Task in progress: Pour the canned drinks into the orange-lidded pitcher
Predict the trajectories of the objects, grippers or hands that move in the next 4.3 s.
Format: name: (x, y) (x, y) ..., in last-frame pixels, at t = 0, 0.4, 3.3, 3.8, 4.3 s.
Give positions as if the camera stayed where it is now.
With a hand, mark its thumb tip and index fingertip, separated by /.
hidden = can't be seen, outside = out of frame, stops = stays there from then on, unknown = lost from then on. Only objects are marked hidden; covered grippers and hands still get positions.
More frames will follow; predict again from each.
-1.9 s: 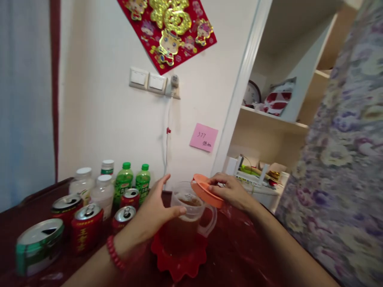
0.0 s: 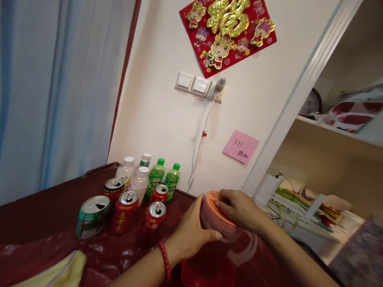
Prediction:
orange plastic lid: (220, 211) (218, 209) (284, 225) (378, 260) (378, 260)
clear plastic pitcher: (212, 239) (214, 237) (277, 251) outside outside
left hand: (221, 240)/(211, 194) (221, 238)/(208, 193) (217, 199)/(204, 184) (251, 201)/(229, 222) (253, 191)/(222, 224)
right hand: (218, 203)/(223, 208) (218, 201)/(221, 206) (327, 246)/(319, 254) outside (359, 229)/(295, 243)

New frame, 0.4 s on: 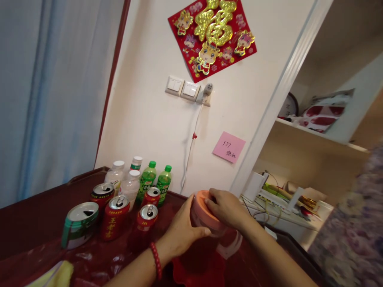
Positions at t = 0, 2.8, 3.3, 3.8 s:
orange plastic lid: (208, 208) (268, 218) (327, 237) (327, 237)
clear plastic pitcher: (204, 234) (262, 243) (342, 277) (342, 277)
left hand: (210, 234)/(198, 193) (205, 198)/(195, 184) (232, 197)/(215, 218) (233, 188)/(208, 219)
right hand: (208, 200)/(211, 204) (303, 233)/(296, 241) outside (312, 213)/(270, 231)

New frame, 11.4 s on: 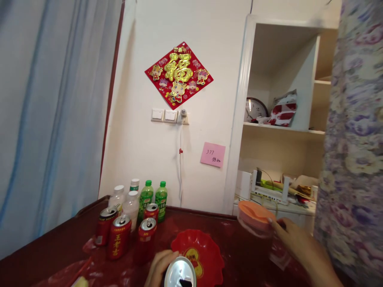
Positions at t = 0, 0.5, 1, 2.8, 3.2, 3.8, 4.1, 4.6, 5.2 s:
orange plastic lid: (257, 213) hidden hidden hidden hidden (230, 220) (229, 221) (226, 223) (226, 223)
clear plastic pitcher: (254, 240) hidden hidden hidden hidden (240, 251) stops
green drink can: hidden hidden (195, 235) (195, 244) stops

